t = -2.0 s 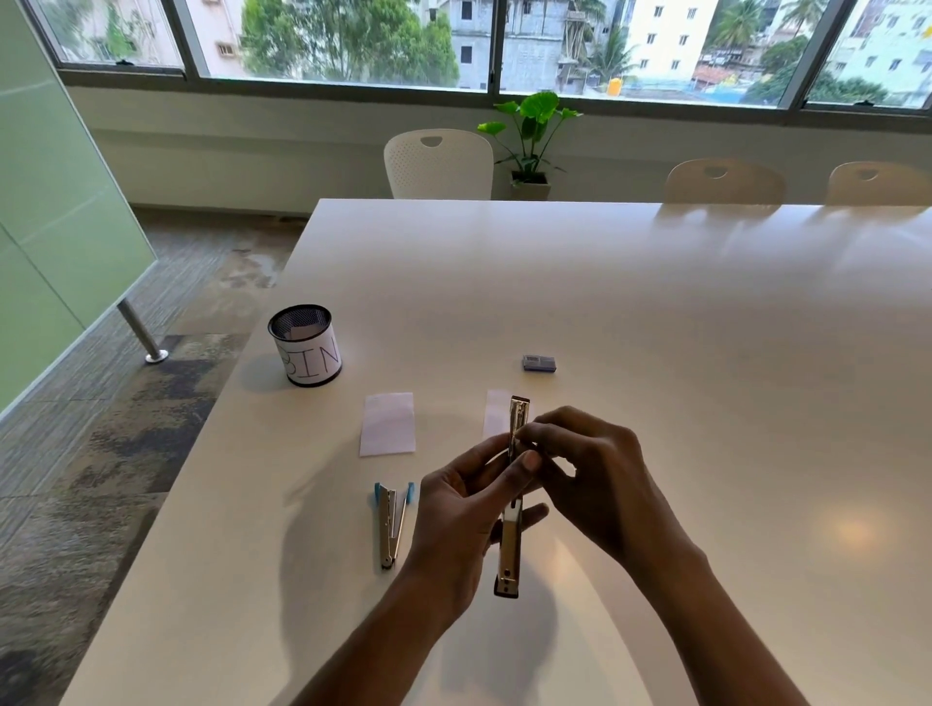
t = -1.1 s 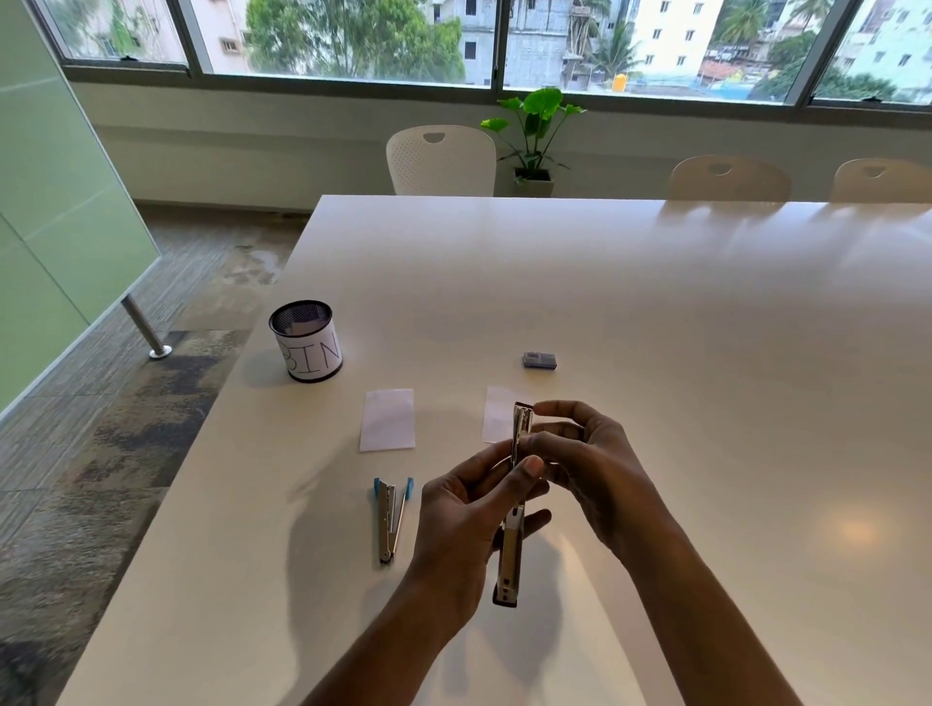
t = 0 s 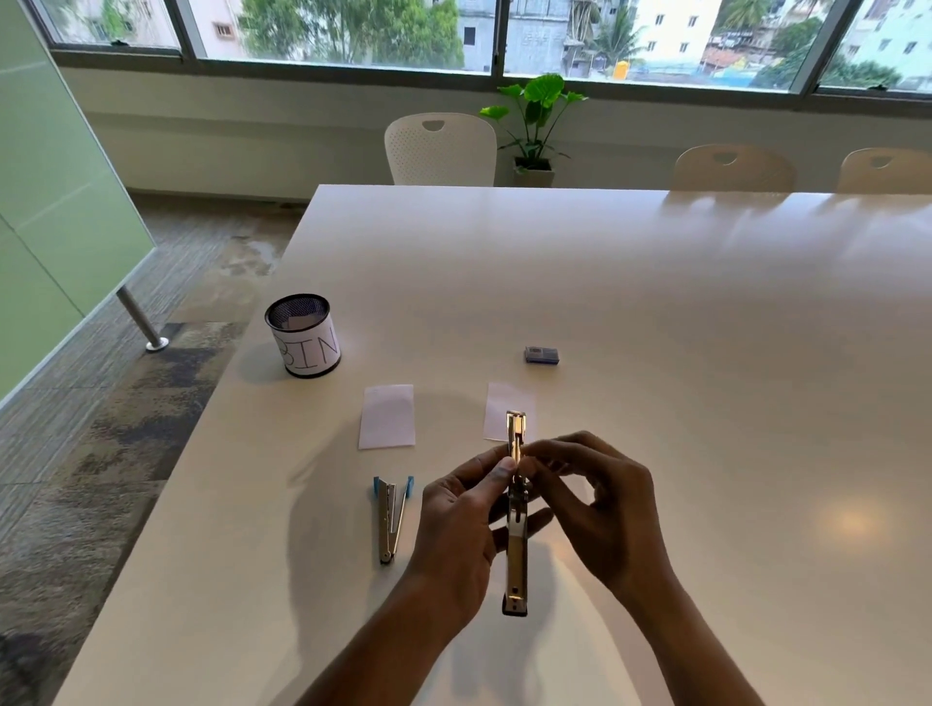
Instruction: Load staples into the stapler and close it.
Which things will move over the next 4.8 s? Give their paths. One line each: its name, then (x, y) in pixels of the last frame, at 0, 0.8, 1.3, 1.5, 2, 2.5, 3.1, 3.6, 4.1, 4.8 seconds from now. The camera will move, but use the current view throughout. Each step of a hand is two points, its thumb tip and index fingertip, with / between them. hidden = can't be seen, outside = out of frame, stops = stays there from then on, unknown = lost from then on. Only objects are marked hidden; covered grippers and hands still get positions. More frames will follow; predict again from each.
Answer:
silver stapler with black tips: (517, 512) (521, 508) (509, 486) (515, 475) (520, 448) (525, 462) (520, 475) (518, 472) (510, 462) (515, 488)
left hand: (505, 469)/(523, 453) (510, 472)/(528, 445) (493, 448)/(504, 426) (496, 447)/(504, 422) (503, 458)/(515, 440) (531, 486)/(533, 458) (531, 500)/(527, 464) (524, 486)/(528, 453) (531, 533)/(509, 433) (503, 476)/(488, 396)
right hand: (528, 466)/(522, 450) (538, 462)/(525, 434) (519, 536)/(509, 476) (524, 518)/(515, 477) (525, 444)/(515, 425) (530, 400)/(493, 423) (519, 416)/(489, 435) (504, 437)/(500, 438) (492, 443)/(520, 464) (518, 406)/(550, 389)

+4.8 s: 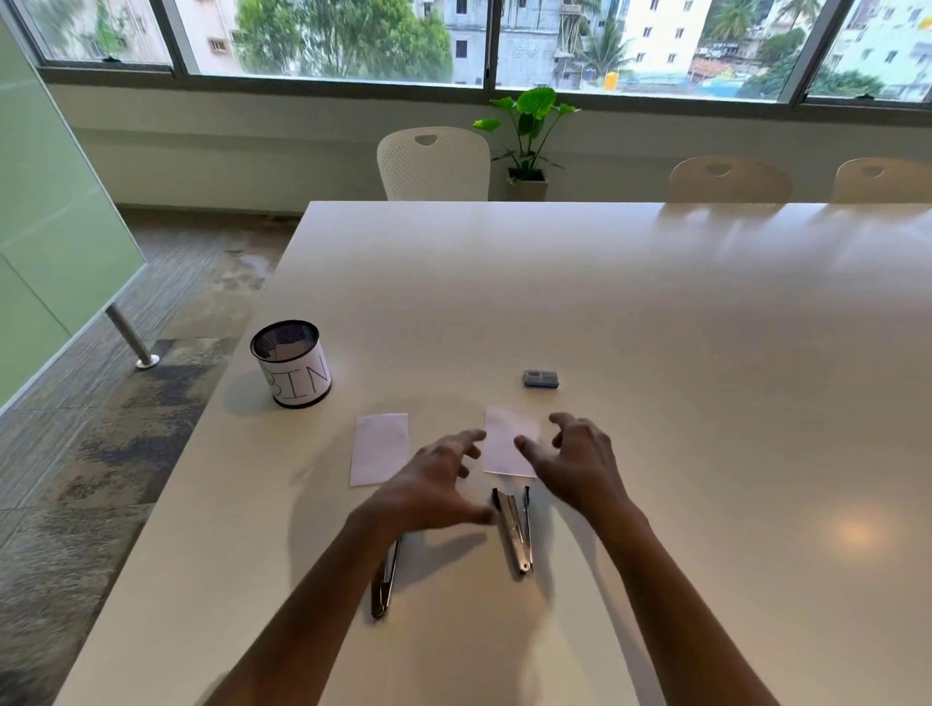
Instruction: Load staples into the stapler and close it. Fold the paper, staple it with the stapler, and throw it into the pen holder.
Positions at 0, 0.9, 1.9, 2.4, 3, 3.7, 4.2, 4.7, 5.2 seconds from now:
small white paper: (510, 440) (501, 421) (493, 411) (487, 432) (485, 449) (493, 450) (494, 444) stops
left hand: (503, 518)/(486, 428) (493, 406)/(477, 391) (465, 387)/(466, 350) (475, 418)/(474, 386) (472, 426)/(474, 404) (474, 423)/(478, 403) (491, 442)/(477, 389) (486, 436)/(461, 381) (490, 454)/(476, 411)
right hand: (517, 438)/(550, 418) (531, 403)/(529, 394) (518, 417)/(506, 409) (512, 423)/(513, 409) (507, 429)/(515, 399) (517, 423)/(512, 412) (518, 420)/(514, 405) (493, 454)/(510, 415) (492, 456)/(508, 425)

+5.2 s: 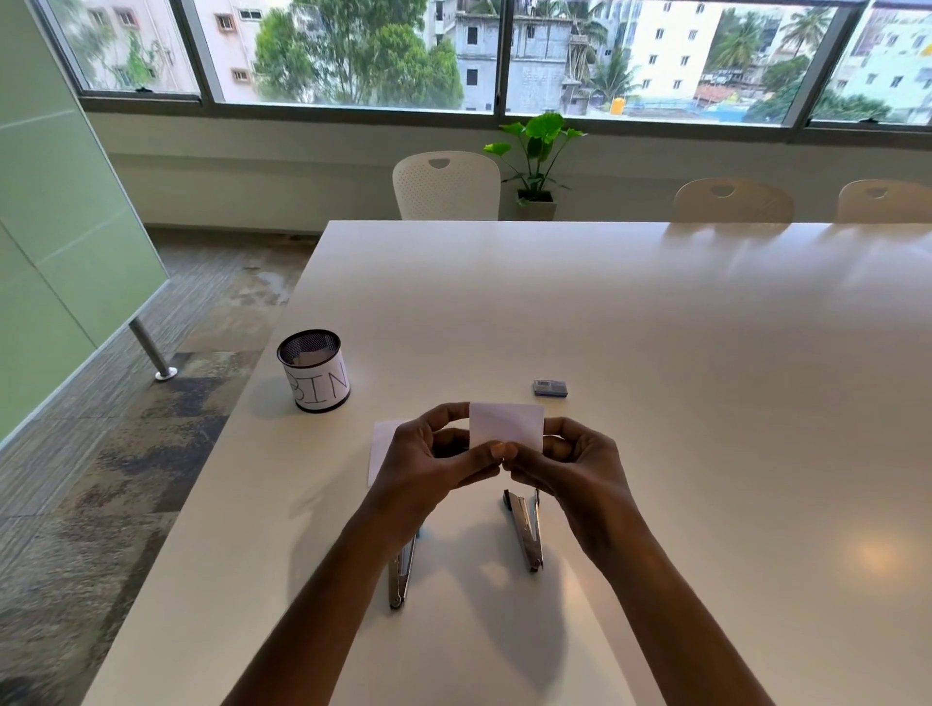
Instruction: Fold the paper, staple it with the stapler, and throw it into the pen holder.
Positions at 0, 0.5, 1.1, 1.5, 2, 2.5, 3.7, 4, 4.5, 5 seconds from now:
silver stapler with black tips: (527, 530) (527, 530) (524, 512) (524, 502) (520, 483) (518, 476) (550, 473) (532, 505) (524, 516) (529, 540)
small white paper: (507, 428) (498, 442) (488, 433) (493, 431) (504, 420) (510, 422) (482, 419) (483, 425) (486, 431) (503, 438)
left hand: (503, 450)/(489, 411) (488, 462)/(478, 425) (466, 448)/(469, 435) (466, 443)/(468, 430) (480, 432)/(480, 417) (484, 436)/(485, 421) (459, 431)/(459, 420) (461, 437)/(461, 424) (463, 442)/(462, 429) (477, 445)/(476, 430)
right hand: (504, 453)/(518, 426) (525, 466)/(532, 449) (494, 500)/(538, 494) (500, 495)/(518, 503) (516, 448)/(493, 440) (511, 424)/(488, 436) (530, 457)/(538, 482) (512, 498)/(533, 511) (489, 508)/(528, 497) (499, 453)/(489, 445)

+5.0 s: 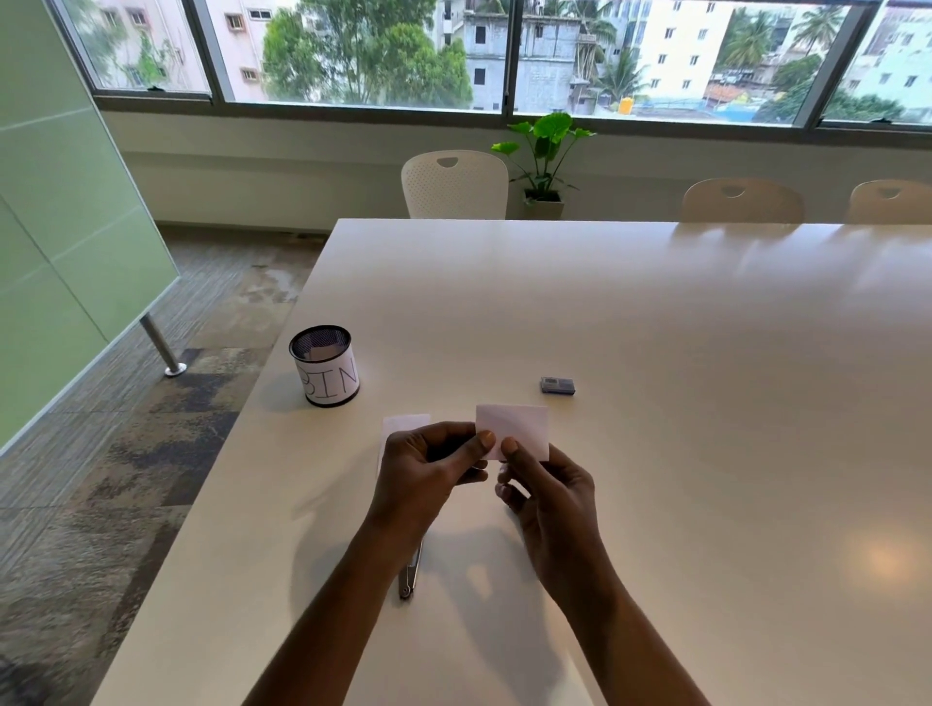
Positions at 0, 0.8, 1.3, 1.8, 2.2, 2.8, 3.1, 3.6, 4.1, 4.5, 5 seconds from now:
small white paper: (513, 432) (514, 419) (500, 422) (493, 434) (487, 431) (470, 371) (429, 312) (330, 309) (319, 346) stops
left hand: (487, 438)/(486, 424) (535, 450)/(529, 422) (486, 433)/(490, 412) (499, 443)/(492, 424) (479, 438)/(477, 427) (393, 398)/(396, 401) (360, 432)/(354, 417) (354, 433)/(352, 415) (353, 439)/(351, 424) stops
right hand: (508, 447)/(498, 439) (519, 451)/(519, 433) (524, 432)/(535, 406) (519, 438)/(509, 427) (499, 439)/(497, 425) (481, 379)/(478, 371) (439, 318)/(437, 315) (349, 299)/(338, 285) (335, 334)/(317, 338) (327, 346)/(317, 337) (371, 306)/(369, 304)

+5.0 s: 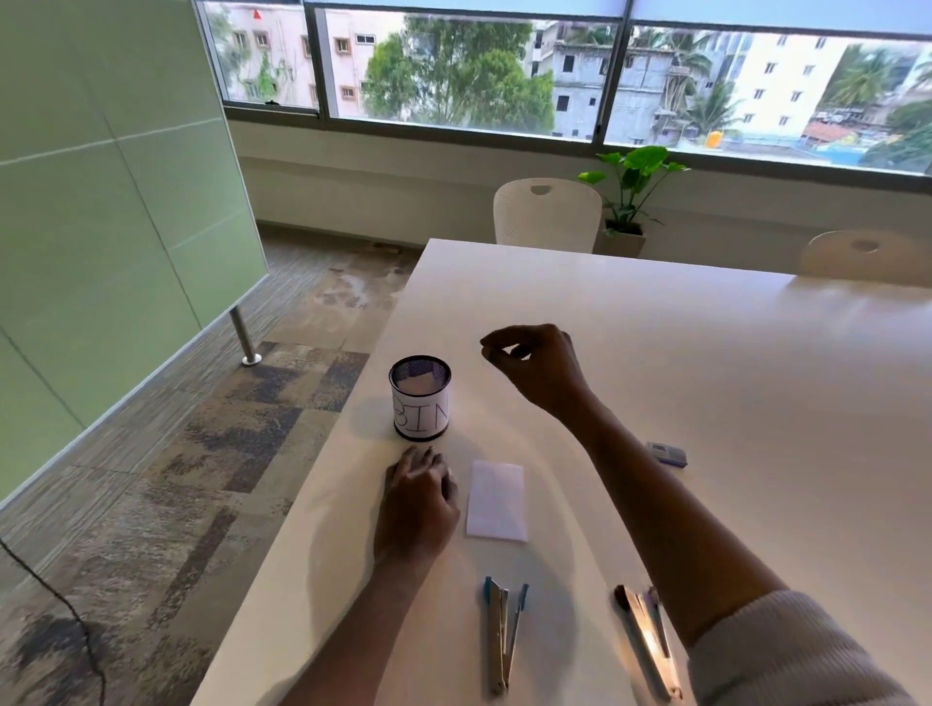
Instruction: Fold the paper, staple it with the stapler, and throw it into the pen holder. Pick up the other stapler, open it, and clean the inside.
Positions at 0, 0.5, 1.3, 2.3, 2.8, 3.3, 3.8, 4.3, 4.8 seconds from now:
silver stapler with black tips: (650, 640) (650, 640) (666, 625) (693, 673) stops
silver stapler with blue tips: (502, 633) (502, 633) (502, 633) (499, 602) (505, 605) (546, 499) (541, 503) (537, 527) (538, 545)
left hand: (445, 482)/(442, 468) (446, 484)/(436, 457) (474, 503)/(462, 476) (465, 513)/(444, 477) stops
right hand: (490, 350)/(487, 347) (645, 497)/(650, 492) (628, 601)/(650, 586) (477, 592)/(510, 593) (486, 575)/(496, 551) (571, 452)/(506, 448) (560, 441)/(508, 465) (552, 465)/(505, 493) (553, 485)/(505, 510)

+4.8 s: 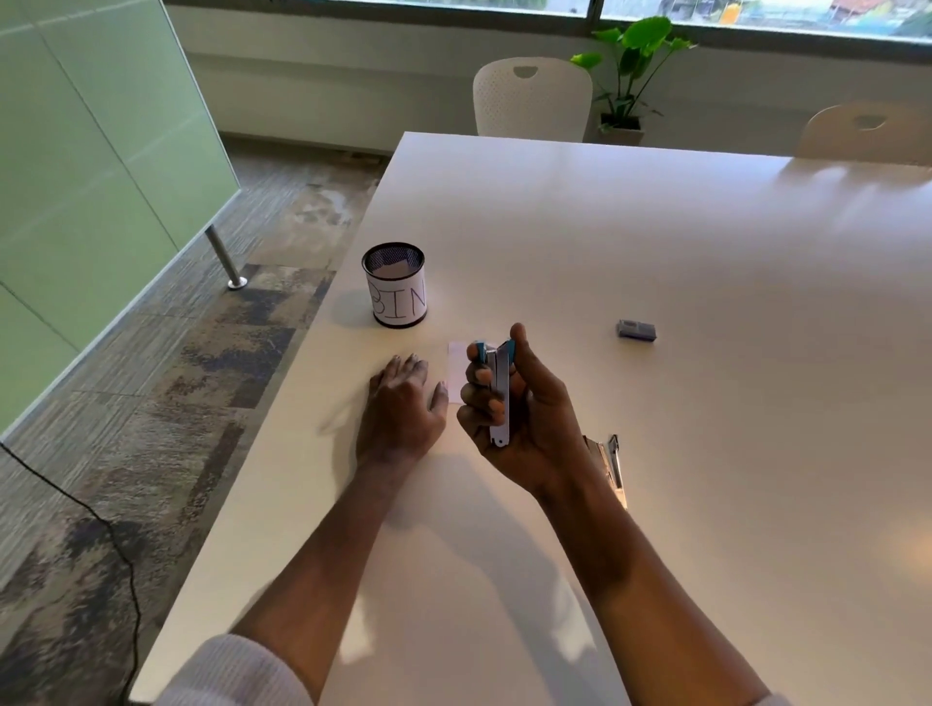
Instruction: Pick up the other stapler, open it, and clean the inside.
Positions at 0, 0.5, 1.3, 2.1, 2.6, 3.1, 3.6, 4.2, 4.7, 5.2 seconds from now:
silver stapler with blue tips: (498, 392) (517, 405) (517, 439) (511, 441) (520, 436) (532, 435) (530, 446) (522, 438) (494, 415) (517, 451)
left hand: (440, 384)/(418, 360) (447, 358)/(456, 363) (520, 426)/(525, 394) (517, 431)/(515, 399) (523, 429)/(527, 399) (511, 419)/(515, 397) (501, 435)/(500, 408) (481, 419)/(487, 396) (441, 396)/(444, 373) (471, 400)/(481, 377)
right hand: (509, 332)/(464, 356) (541, 350)/(476, 363) (523, 411)/(497, 397) (521, 413)/(494, 399) (539, 406)/(513, 390) (571, 395)/(541, 379) (578, 404)/(554, 386) (576, 408)/(562, 397) (555, 458)/(557, 440) (502, 388)/(487, 369)

